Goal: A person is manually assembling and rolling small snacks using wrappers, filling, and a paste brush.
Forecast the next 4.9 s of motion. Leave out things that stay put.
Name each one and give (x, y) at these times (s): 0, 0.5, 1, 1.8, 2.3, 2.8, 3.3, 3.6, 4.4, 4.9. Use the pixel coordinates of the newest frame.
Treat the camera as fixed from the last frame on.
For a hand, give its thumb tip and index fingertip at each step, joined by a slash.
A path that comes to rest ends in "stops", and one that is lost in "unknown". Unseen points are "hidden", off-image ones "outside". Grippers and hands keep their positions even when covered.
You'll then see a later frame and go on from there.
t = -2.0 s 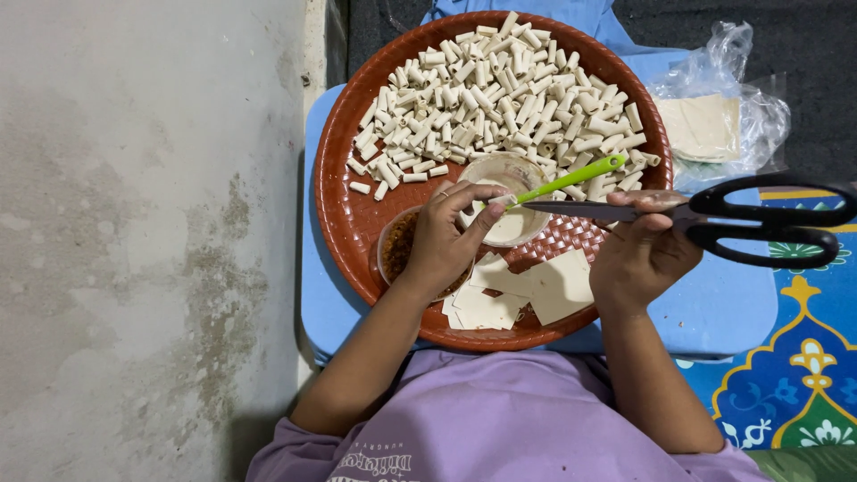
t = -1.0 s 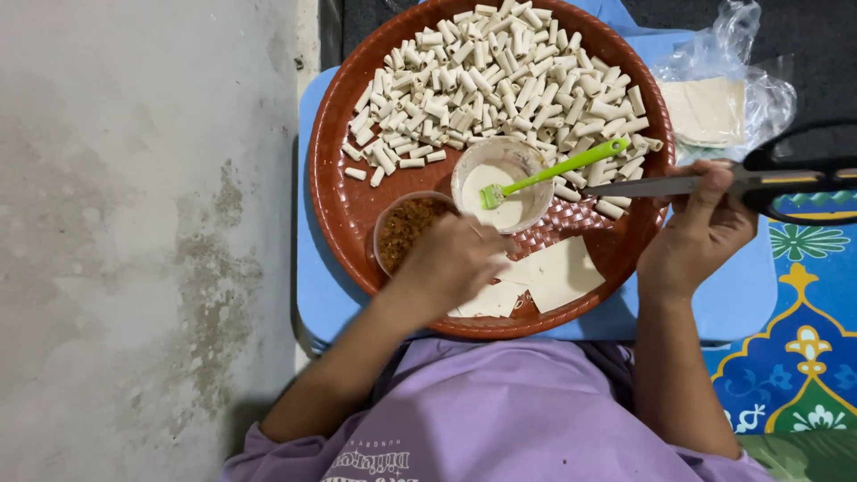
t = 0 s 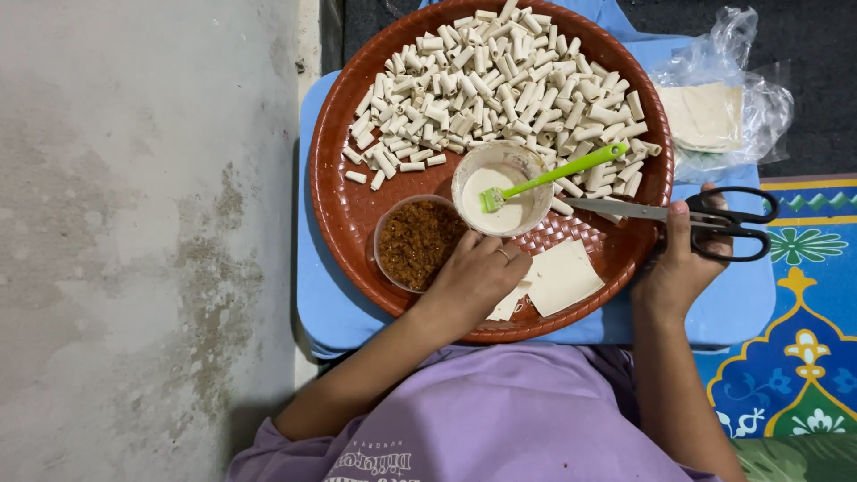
black-handled scissors: (674, 216) (651, 202) stops
cream wrapper strip: hidden (445, 209) (410, 194) (396, 179) (399, 179) (395, 177) (425, 183) stops
left hand: (500, 277)/(515, 269) (440, 201)/(438, 188) (403, 190)/(389, 201) (389, 196)/(391, 168) (389, 199)/(392, 168) (388, 201)/(390, 167) (412, 207)/(416, 175) (422, 208)/(415, 175) stops
right hand: (678, 206)/(708, 189) (700, 209)/(776, 215) (498, 214)/(497, 198) (438, 228)/(445, 218) (431, 227)/(441, 217) (434, 216)/(444, 216) (437, 205)/(440, 201) (443, 204)/(445, 205) (440, 211)/(441, 188) (443, 210)/(442, 195)

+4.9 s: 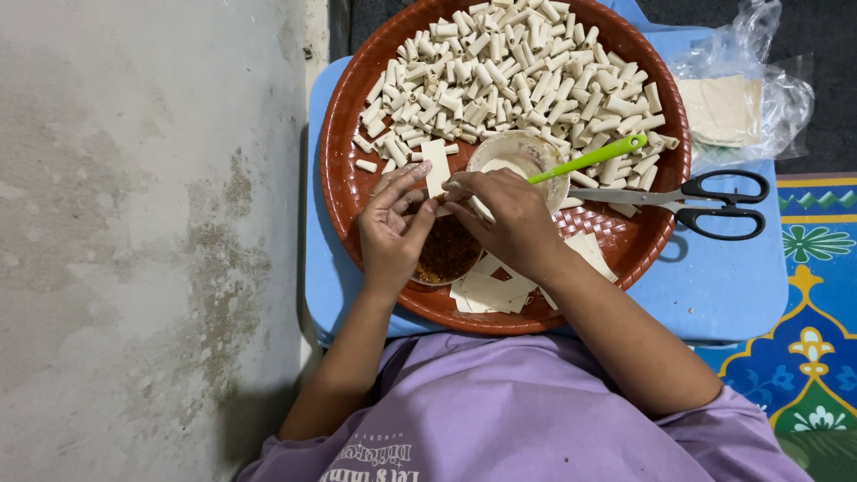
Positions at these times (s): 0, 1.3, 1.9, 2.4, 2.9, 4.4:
cream wrapper strip: (435, 169) (439, 171) (418, 167) (426, 168) (431, 170) (439, 167)
left hand: (432, 198)/(421, 165) (442, 200)/(426, 165) (426, 192)/(403, 158) (433, 196)/(411, 161) (434, 198)/(417, 163) (434, 204)/(425, 166)
right hand: (454, 203)/(454, 187) (453, 202)/(465, 176) (464, 221)/(468, 185) (453, 200)/(461, 173) stops

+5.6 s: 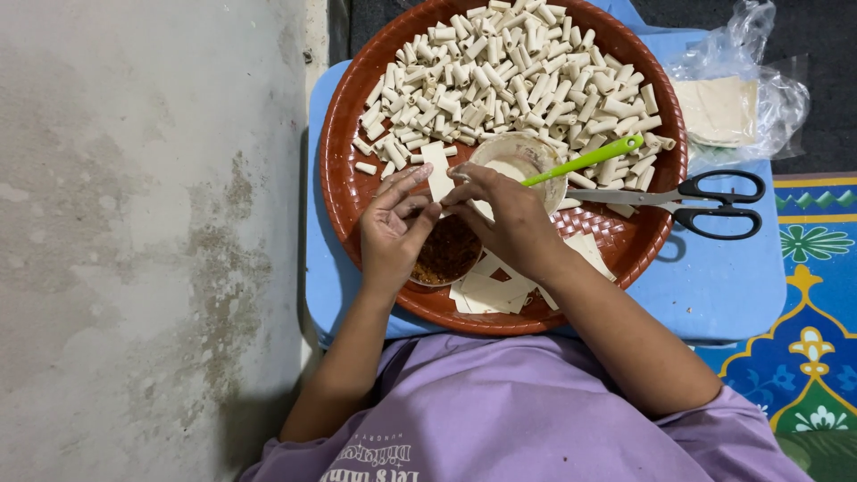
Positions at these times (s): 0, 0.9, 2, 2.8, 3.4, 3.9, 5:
left hand: (439, 203)/(425, 164) (436, 203)/(422, 166) (434, 204)/(426, 172) (433, 200)/(425, 176) (425, 200)/(414, 178) (434, 196)/(431, 179) (442, 205)/(434, 185)
right hand: (459, 204)/(457, 172) (460, 200)/(475, 168) (451, 211)/(447, 189) (448, 196)/(485, 139) (549, 107)/(517, 60) (550, 86)/(577, 57) (449, 206)/(457, 165)

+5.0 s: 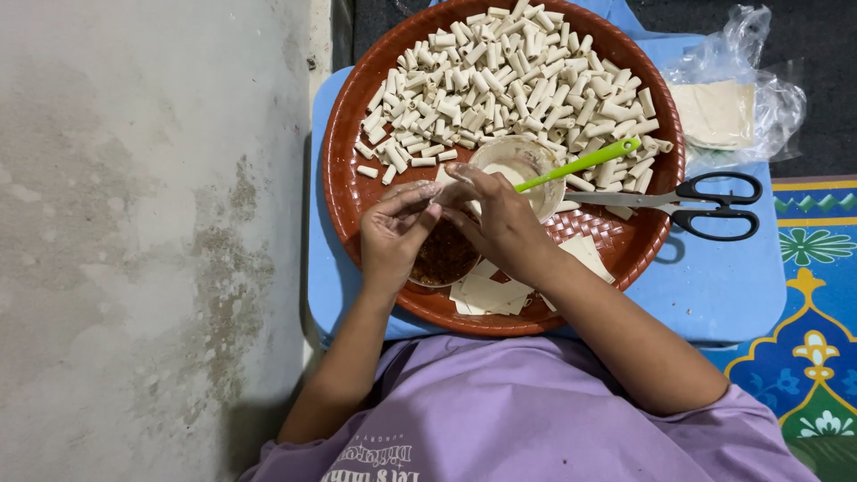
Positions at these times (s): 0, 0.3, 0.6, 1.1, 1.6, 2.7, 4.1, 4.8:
cream wrapper strip: (449, 183) (441, 186) (419, 178) (425, 183) (436, 189) (414, 177) (469, 186) (457, 180)
left hand: (440, 209)/(432, 189) (439, 205)/(432, 190) (416, 195)/(407, 181) (422, 201)/(414, 187) (431, 205)/(410, 180) (406, 195)/(366, 166) (452, 184)/(416, 142) (445, 185)/(420, 154)
right hand: (447, 211)/(455, 170) (444, 221)/(454, 171) (449, 218)/(446, 200) (450, 216)/(453, 189) (450, 217)/(453, 199) (447, 228)/(441, 199) (564, 159)/(645, 128) (615, 166)/(604, 160)

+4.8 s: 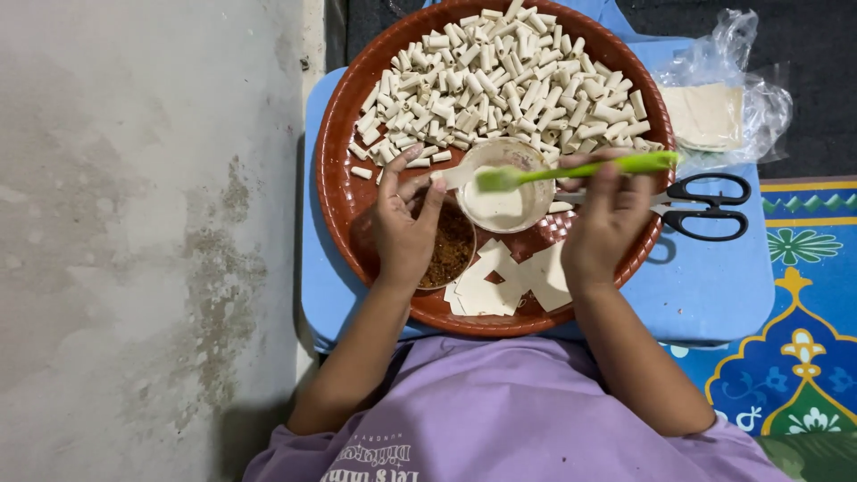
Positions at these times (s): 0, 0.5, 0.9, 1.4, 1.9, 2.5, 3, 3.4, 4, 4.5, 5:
green paste brush: (576, 170) (583, 164) (584, 171) (590, 165) (599, 167) (584, 176) (598, 181) (600, 194) (587, 195) (577, 171) (574, 168)
cream wrapper strip: (454, 177) (464, 185) (465, 186) (472, 185) (471, 185) (463, 188) (469, 190) (467, 185) (470, 188) (470, 186) (465, 183)
left hand: (441, 181)/(416, 151) (454, 189)/(430, 152) (454, 192)/(433, 155) (458, 193)/(435, 157) (458, 193)/(435, 157) (458, 194)/(435, 156) (461, 193)/(437, 154) (460, 193)/(436, 158) (462, 197)/(441, 158) (462, 194)/(437, 155) (457, 192)/(427, 157)
right hand: (611, 161)/(600, 155) (627, 156)/(619, 146) (638, 165)/(625, 152) (626, 159)/(618, 150) (641, 167)/(632, 155) (631, 171)/(620, 160) (643, 176)/(632, 164) (636, 198)/(621, 187) (610, 201)/(600, 187) (582, 161)/(602, 142) (478, 207)/(483, 200)

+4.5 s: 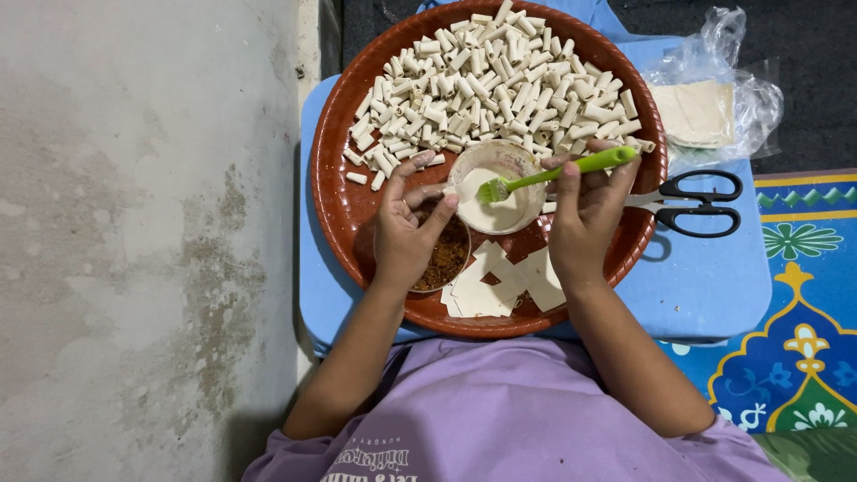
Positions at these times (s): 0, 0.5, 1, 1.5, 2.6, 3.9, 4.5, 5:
cream wrapper strip: (461, 189) (456, 186) (456, 185) (464, 189) (464, 196) (480, 189) stops
left hand: (452, 197)/(426, 159) (448, 195)/(417, 161) (450, 197)/(419, 157) (465, 206)/(416, 158) (465, 208)/(410, 155) (480, 196)/(423, 136) (483, 193)/(424, 133) (484, 187)/(433, 136)
right hand: (569, 162)/(588, 143) (468, 210)/(473, 202) (470, 196)/(473, 200) (474, 194)/(482, 195) (477, 196)/(503, 191) (486, 196)/(510, 172) (485, 196)/(503, 174) (488, 201)/(536, 168)

